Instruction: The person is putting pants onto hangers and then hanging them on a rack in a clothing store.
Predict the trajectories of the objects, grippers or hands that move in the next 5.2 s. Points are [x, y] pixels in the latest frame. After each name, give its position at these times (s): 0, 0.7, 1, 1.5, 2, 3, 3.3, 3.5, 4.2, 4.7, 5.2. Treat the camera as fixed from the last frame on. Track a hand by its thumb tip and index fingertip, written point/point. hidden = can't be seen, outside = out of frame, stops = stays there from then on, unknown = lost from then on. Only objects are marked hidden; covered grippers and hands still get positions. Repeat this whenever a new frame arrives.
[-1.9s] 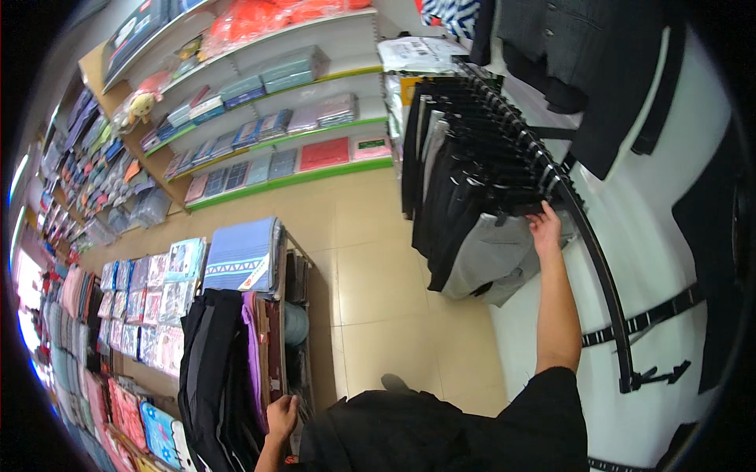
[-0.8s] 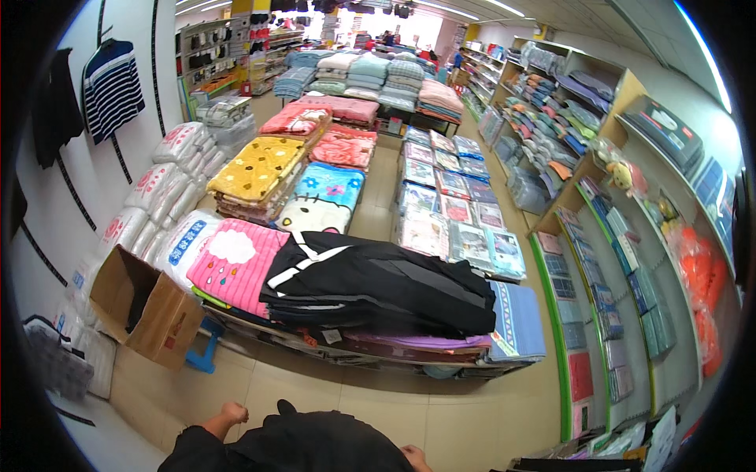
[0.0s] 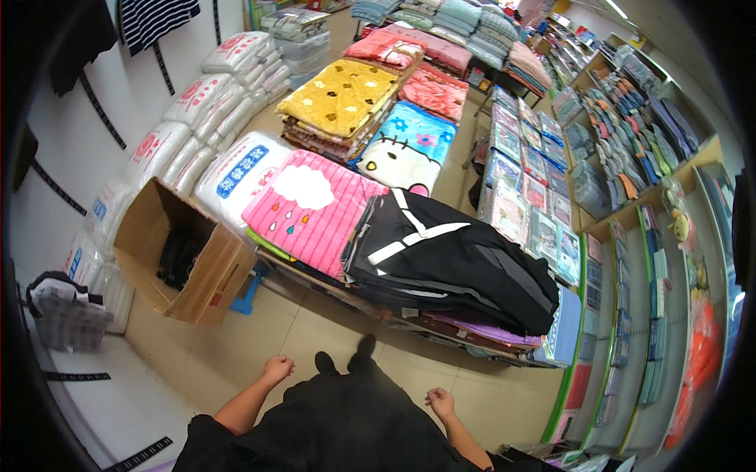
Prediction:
black clip hanger: hidden hidden hidden [201, 276] [201, 276] [184, 256] [208, 217] [294, 233] [388, 253] [372, 236] [353, 213]
left hand: [291, 361]/[293, 367] [257, 364]/[262, 369] [242, 345]/[247, 351] [175, 274]/[176, 279] [207, 297]/[202, 292] [187, 270]/[186, 272] [199, 246]/[196, 239] [265, 259]/[263, 246] [329, 264]/[333, 247] [318, 232]/[319, 215] [345, 212]/[343, 194]
right hand: [429, 393]/[427, 394] [380, 273]/[379, 272] [357, 266]/[356, 266] [330, 273]/[332, 273] [323, 285]/[326, 288] [326, 291]/[328, 294] [332, 285]/[332, 287] [335, 263]/[333, 256] [416, 248]/[409, 244] [393, 227]/[393, 230] [346, 228]/[361, 229]

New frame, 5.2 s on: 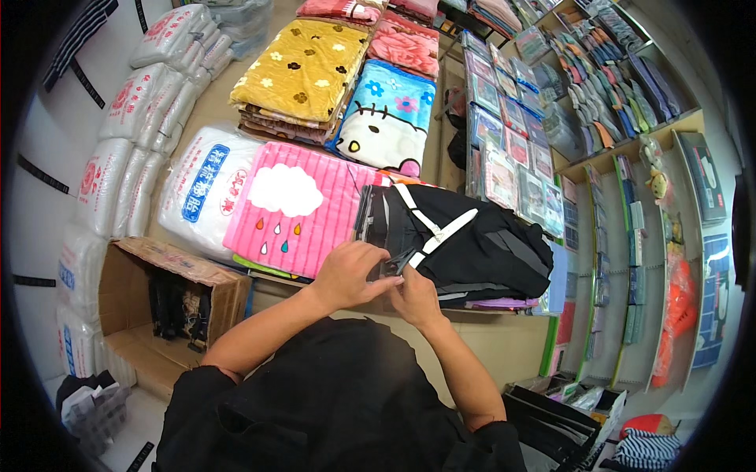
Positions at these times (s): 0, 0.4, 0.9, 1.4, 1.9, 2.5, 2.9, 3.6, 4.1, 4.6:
black pants with white waistband: [458, 245] [458, 245] [458, 245] [458, 245] [451, 254] [455, 263] [458, 265] [462, 267] [461, 273] [459, 267]
black clip hanger: [392, 267] [388, 264] [383, 252] [367, 317] [365, 292] [449, 239] [454, 241] [449, 243] stops
left hand: [396, 283]/[385, 258] [388, 279]/[380, 257] [393, 267]/[383, 248] [379, 325]/[366, 314] [380, 299]/[370, 285] [465, 246]/[461, 240] [469, 247]/[467, 243] [467, 249]/[467, 244] [467, 252]/[464, 245] [382, 253]/[381, 236]
right hand: [385, 282]/[402, 279] [380, 283]/[394, 275] [387, 273]/[388, 258] [393, 204]/[397, 187] [436, 192]/[434, 177] [478, 234]/[480, 222] [482, 237]/[483, 226] [484, 241]/[484, 231] [477, 249]/[479, 233] [487, 251]/[492, 241]

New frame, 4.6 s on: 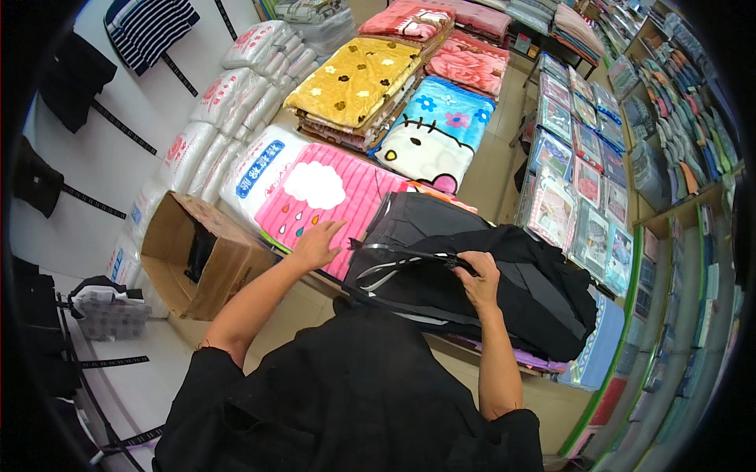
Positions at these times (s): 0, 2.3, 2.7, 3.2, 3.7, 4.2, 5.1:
black pants with white waistband: [431, 283] [418, 256] [420, 254] [418, 258] [428, 260] [473, 271] [505, 321]
black clip hanger: [408, 253] [369, 233] [373, 233] [377, 235] [380, 239] [413, 250] [471, 341]
left hand: [341, 242]/[343, 226] [370, 245]/[354, 267] [378, 250]/[365, 270] [384, 254]/[375, 275] [390, 259]/[380, 282] [371, 263]/[374, 248] [420, 316]/[429, 308]
right hand: [456, 268]/[462, 257] [391, 290]/[399, 281] [392, 290]/[399, 280] [388, 289]/[393, 279] [386, 285]/[398, 272] [433, 292]/[449, 299] [506, 375]/[510, 373]

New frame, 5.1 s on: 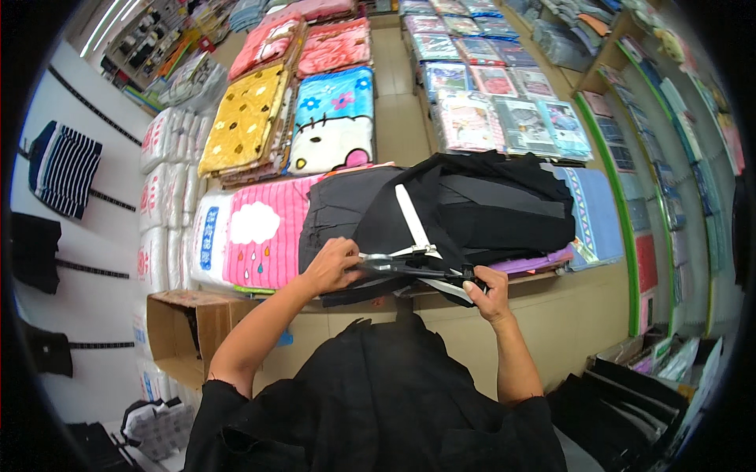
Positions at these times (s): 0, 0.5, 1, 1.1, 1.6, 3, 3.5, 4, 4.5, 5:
black pants with white waistband: [402, 230] [461, 294] [568, 386] [583, 398] [595, 448] outside outside outside outside outside
black clip hanger: [411, 271] [466, 338] [570, 408] [584, 416] [611, 446] outside outside outside outside outside
left hand: [357, 276]/[359, 263] [403, 321]/[419, 308] [519, 387]/[536, 386] [542, 398]/[558, 398] [597, 432]/[605, 429] [578, 454]/[597, 449] [554, 404]/[555, 399] [527, 390]/[528, 385] [509, 389]/[509, 383] [426, 367]/[425, 361]
right hand: [464, 285]/[473, 282] [523, 359]/[523, 350] [595, 417]/[591, 409] [605, 425]/[605, 415] [582, 467]/[586, 456] outside/[583, 466] outside outside outside [545, 447]/[541, 446]

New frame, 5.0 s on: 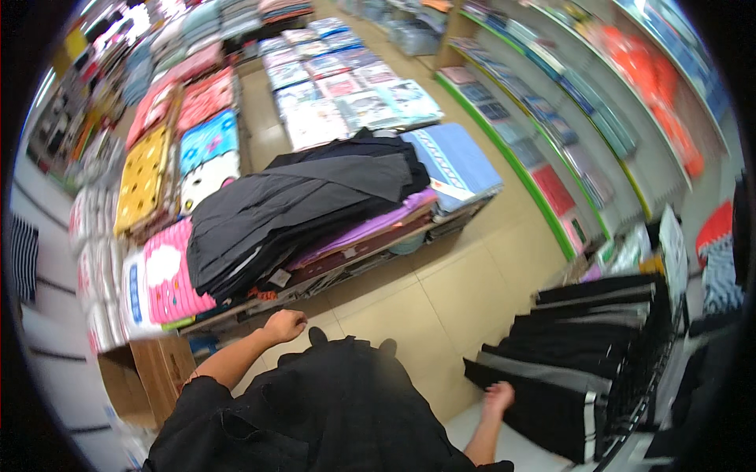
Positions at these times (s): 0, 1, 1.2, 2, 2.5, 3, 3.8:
black clip hanger: hidden hidden hidden hidden [130, 378] [168, 381] [168, 380]
left hand: [304, 327]/[304, 324] [246, 369]/[249, 370] [236, 359]/[239, 360] [209, 389]/[211, 391] [138, 388]/[138, 388] [181, 397]/[182, 395] [171, 379]/[177, 383]
right hand: [502, 385]/[498, 386] [362, 313]/[361, 315] [354, 294]/[354, 297] [207, 264]/[211, 264] [193, 301]/[198, 300] [199, 321]/[204, 322] [202, 329]/[208, 332]

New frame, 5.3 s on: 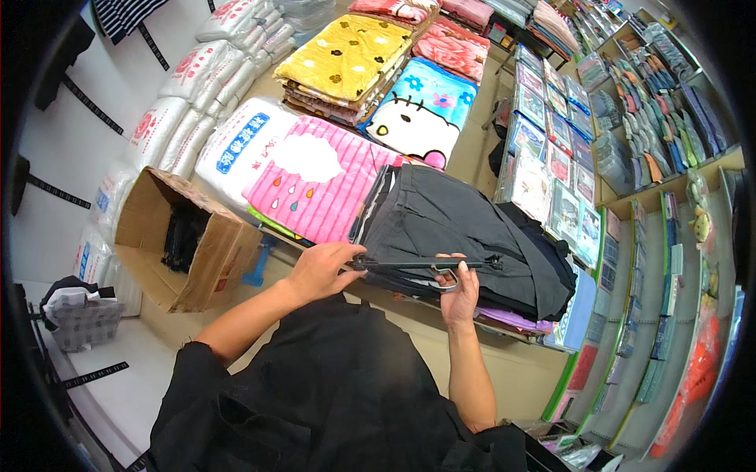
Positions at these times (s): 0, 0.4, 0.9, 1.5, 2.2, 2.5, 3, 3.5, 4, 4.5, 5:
dark gray pants: [455, 230] [455, 230] [455, 230] [455, 230] [455, 230] [455, 230] [432, 243] [438, 235] [459, 243] [488, 239] [474, 242]
black clip hanger: [423, 263] [429, 238] [434, 221] [436, 226] [374, 223] [317, 214] [304, 229] [366, 208] [430, 218] [431, 230] [415, 233]
left hand: [360, 274]/[361, 250] [363, 248]/[370, 223] [421, 237]/[418, 202] [440, 237]/[433, 215] [381, 229]/[369, 208] [324, 227]/[314, 211] [311, 247]/[302, 227] [363, 224]/[358, 202] [429, 229]/[427, 219] [443, 240]/[439, 229] [377, 203]/[378, 194]
right hand: [463, 263]/[456, 255] [467, 244]/[461, 239] [417, 236]/[430, 225] [428, 243]/[429, 230] [372, 245]/[371, 231] [380, 198]/[379, 193] [419, 171]/[420, 159] [448, 192]/[446, 183] [465, 226]/[465, 216] [461, 241]/[462, 222] [464, 244]/[467, 230]

